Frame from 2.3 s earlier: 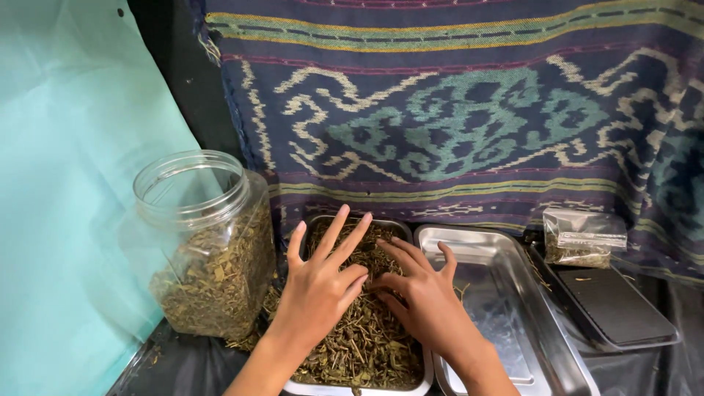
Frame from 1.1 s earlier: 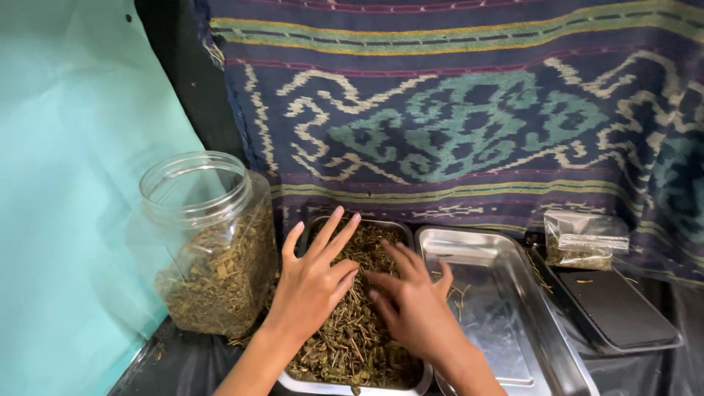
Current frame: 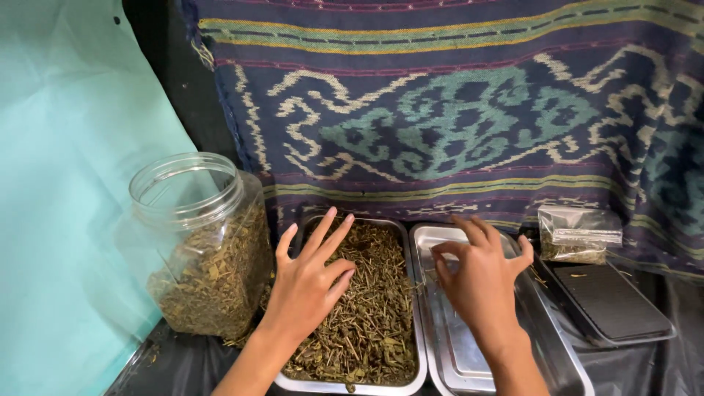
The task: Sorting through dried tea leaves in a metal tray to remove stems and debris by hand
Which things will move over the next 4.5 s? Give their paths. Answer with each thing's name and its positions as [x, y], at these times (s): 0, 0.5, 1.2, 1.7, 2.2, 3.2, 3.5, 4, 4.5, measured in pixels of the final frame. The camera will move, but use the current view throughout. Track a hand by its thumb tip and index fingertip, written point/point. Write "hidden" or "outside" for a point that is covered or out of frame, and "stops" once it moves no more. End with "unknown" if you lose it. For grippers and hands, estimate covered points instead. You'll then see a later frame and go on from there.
left hand: [352, 272]/[354, 270] [354, 276]/[352, 274] [357, 274]/[356, 273] [356, 276]/[357, 274] [356, 276]/[358, 273] [358, 279]/[355, 278] [360, 285]/[360, 270] [357, 278]/[358, 275] [359, 278]/[361, 263]
right hand: [438, 265]/[435, 257] [380, 291]/[378, 286] [441, 280]/[436, 265] [420, 290]/[420, 289] [407, 270]/[408, 268] [377, 294]/[377, 291] [377, 284]/[376, 279] [378, 292]/[375, 271] [381, 282]/[382, 279]

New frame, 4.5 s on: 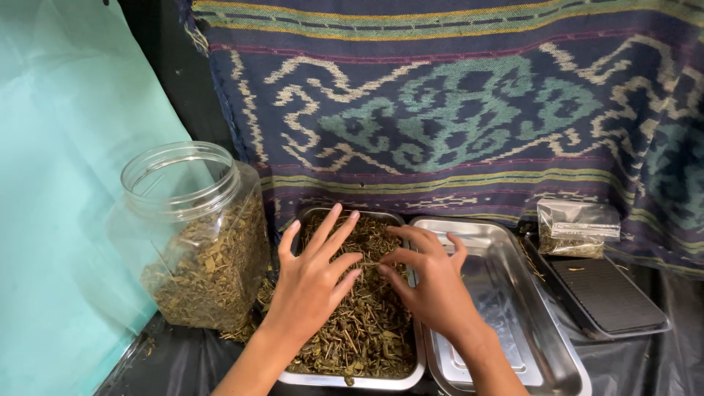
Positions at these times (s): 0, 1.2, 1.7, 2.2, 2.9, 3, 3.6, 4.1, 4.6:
left hand: [359, 273]/[361, 257] [353, 270]/[355, 267] [353, 268]/[354, 264] [341, 286]/[343, 281] [360, 289]/[355, 282] [363, 287]/[358, 279] [358, 279]/[355, 277] [357, 279]/[353, 278] [362, 284]/[360, 280]
right hand: [381, 276]/[382, 273] [395, 292]/[394, 290] [369, 307]/[368, 292] [382, 292]/[377, 281] [375, 297]/[374, 284] [371, 298]/[376, 288] [397, 271]/[397, 269] [384, 279]/[382, 260] [380, 293]/[379, 287]

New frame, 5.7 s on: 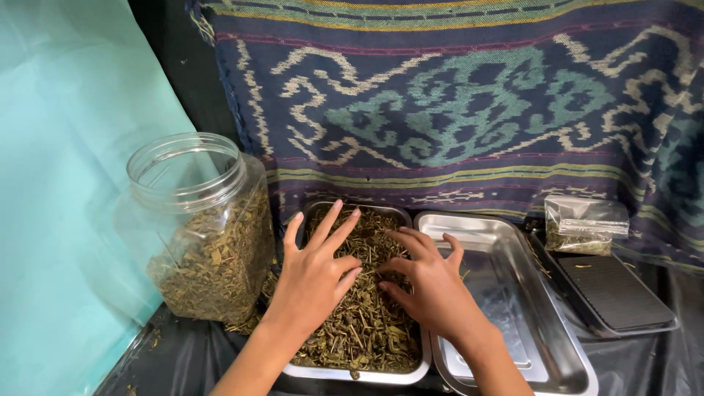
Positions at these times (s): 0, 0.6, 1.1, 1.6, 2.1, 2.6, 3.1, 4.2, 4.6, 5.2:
small tan tea leaf piece: hidden hidden hidden [372, 268] [315, 219] [234, 148] hidden hidden hidden hidden
left hand: [359, 271]/[359, 267] [370, 280]/[374, 265] [368, 271]/[368, 268] [367, 271]/[365, 269] [357, 256]/[360, 248] [198, 144]/[196, 158] [329, 190]/[329, 190] [361, 262]/[359, 259] [357, 251]/[356, 251] [360, 255]/[362, 253]
right hand: [383, 290]/[385, 279] [383, 277]/[383, 273] [384, 276]/[383, 276] [384, 278]/[383, 282] [386, 278]/[384, 274] [386, 276]/[382, 271] [390, 280]/[386, 274] [393, 275]/[395, 273] [435, 251]/[435, 247] [395, 300]/[396, 295]

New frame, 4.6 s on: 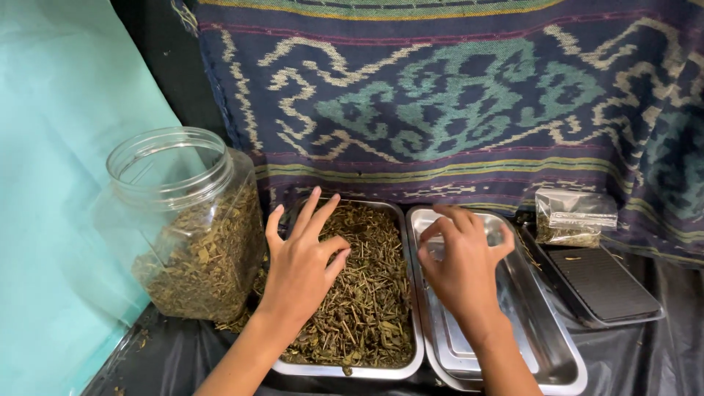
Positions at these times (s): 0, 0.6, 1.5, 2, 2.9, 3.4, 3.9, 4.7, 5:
left hand: [345, 249]/[345, 250] [349, 253]/[351, 251] [362, 258]/[362, 257] [347, 248]/[347, 248] [346, 256]/[348, 251] [348, 256]/[350, 252] [355, 259]/[357, 250] [354, 257]/[354, 254] [355, 254]/[352, 254]
right hand: [425, 248]/[425, 244] [384, 298]/[386, 294] [376, 265]/[379, 262] [444, 236]/[445, 231] [372, 293]/[365, 277] [370, 293]/[366, 278] [372, 267]/[371, 260] [374, 262]/[378, 258] [381, 250]/[383, 247]

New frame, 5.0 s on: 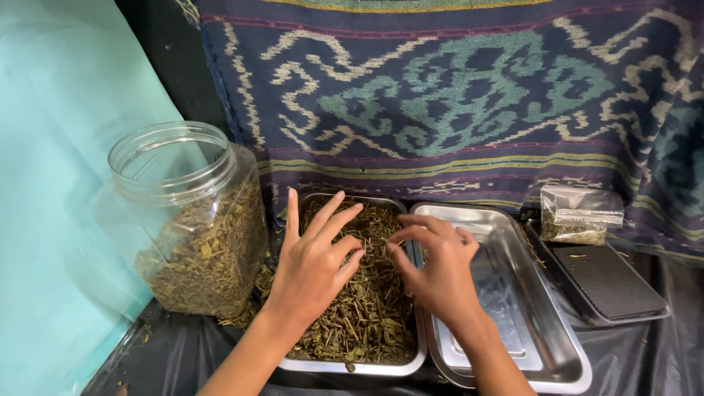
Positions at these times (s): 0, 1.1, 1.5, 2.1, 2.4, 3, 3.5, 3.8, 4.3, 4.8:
thin dark tea fragment: hidden hidden hidden hidden [378, 260] [374, 258] [254, 196] [154, 144] hidden hidden
left hand: [360, 250]/[358, 250] [361, 251]/[363, 250] [361, 253]/[361, 252] [370, 265]/[371, 252] [367, 260]/[373, 245] [367, 258]/[366, 257] [289, 174]/[288, 188] [169, 157]/[160, 153] [341, 257]/[335, 249] [323, 266]/[315, 262]
right hand: [387, 246]/[389, 242] [428, 238]/[430, 232] [402, 260]/[402, 248] [385, 267]/[387, 263] [384, 266]/[386, 265] [390, 268]/[386, 264] [383, 267]/[383, 260] [383, 268]/[380, 262] stops

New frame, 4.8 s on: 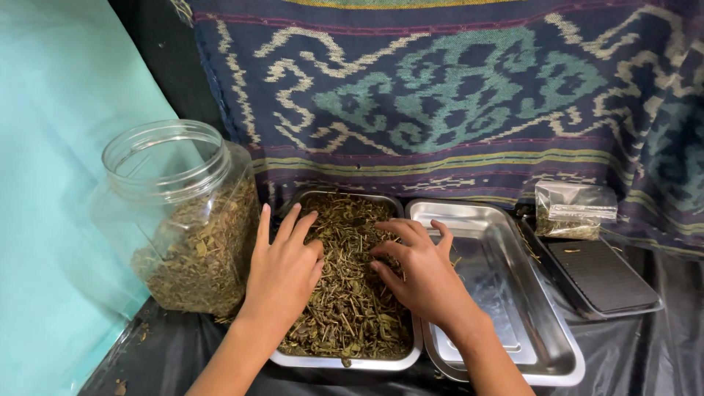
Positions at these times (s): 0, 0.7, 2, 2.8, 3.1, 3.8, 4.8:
small olive tea leaf: hidden hidden [374, 250] [164, 96] hidden hidden hidden
left hand: [317, 262]/[310, 258] [260, 152]/[252, 165] [373, 262]/[365, 247] [161, 117]/[149, 123] [215, 155]/[218, 148] [323, 273]/[344, 241] [348, 250]/[348, 238]
right hand: [376, 268]/[376, 262] [373, 270]/[373, 262] [381, 253]/[384, 247] [377, 254]/[376, 250] [376, 257]/[375, 253] [377, 259]/[376, 254] [377, 274]/[375, 258]

